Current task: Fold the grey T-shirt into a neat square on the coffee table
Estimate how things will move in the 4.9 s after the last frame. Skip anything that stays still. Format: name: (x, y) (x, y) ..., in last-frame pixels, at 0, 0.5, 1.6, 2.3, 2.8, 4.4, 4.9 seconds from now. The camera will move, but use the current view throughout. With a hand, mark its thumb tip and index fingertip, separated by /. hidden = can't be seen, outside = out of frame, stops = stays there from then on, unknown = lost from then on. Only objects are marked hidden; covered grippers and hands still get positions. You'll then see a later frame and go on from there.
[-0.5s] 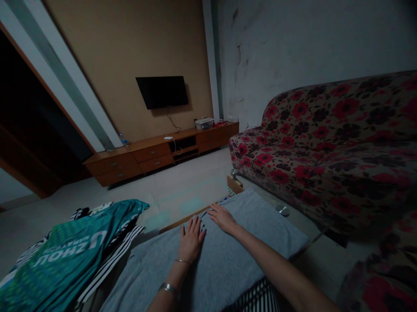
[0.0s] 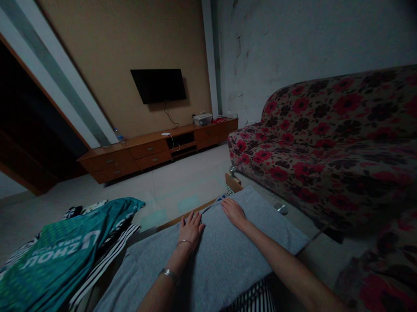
grey T-shirt: (212, 251) (212, 251) (212, 251) (212, 251) (212, 251) (238, 233) (240, 238)
left hand: (203, 223)/(203, 215) (207, 220)/(205, 214) (207, 220)/(202, 211) (211, 226)/(205, 213) outside unknown
right hand: (225, 207)/(221, 203) (234, 206)/(231, 200) (210, 210)/(206, 205) (246, 211)/(243, 202) unknown

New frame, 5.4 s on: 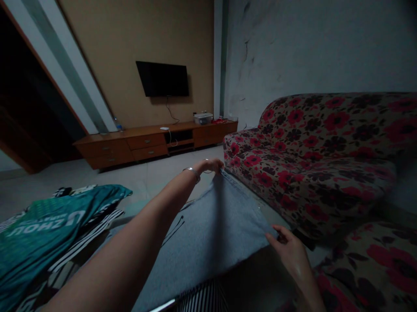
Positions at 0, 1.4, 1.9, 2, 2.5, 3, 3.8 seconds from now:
grey T-shirt: (195, 238) (121, 283) (136, 273) (136, 273) (129, 278) (119, 280) (177, 200)
left hand: (225, 169)/(224, 168) (85, 228)/(87, 223) (114, 253)/(119, 239) (113, 250)/(116, 237) (61, 287)/(70, 271) outside/(37, 303) outside/(45, 299)
right hand: (267, 234)/(267, 228) outside (155, 226)/(157, 218) (159, 223)/(161, 216) (165, 228)/(175, 220) (150, 236)/(155, 235) (180, 228)/(176, 222)

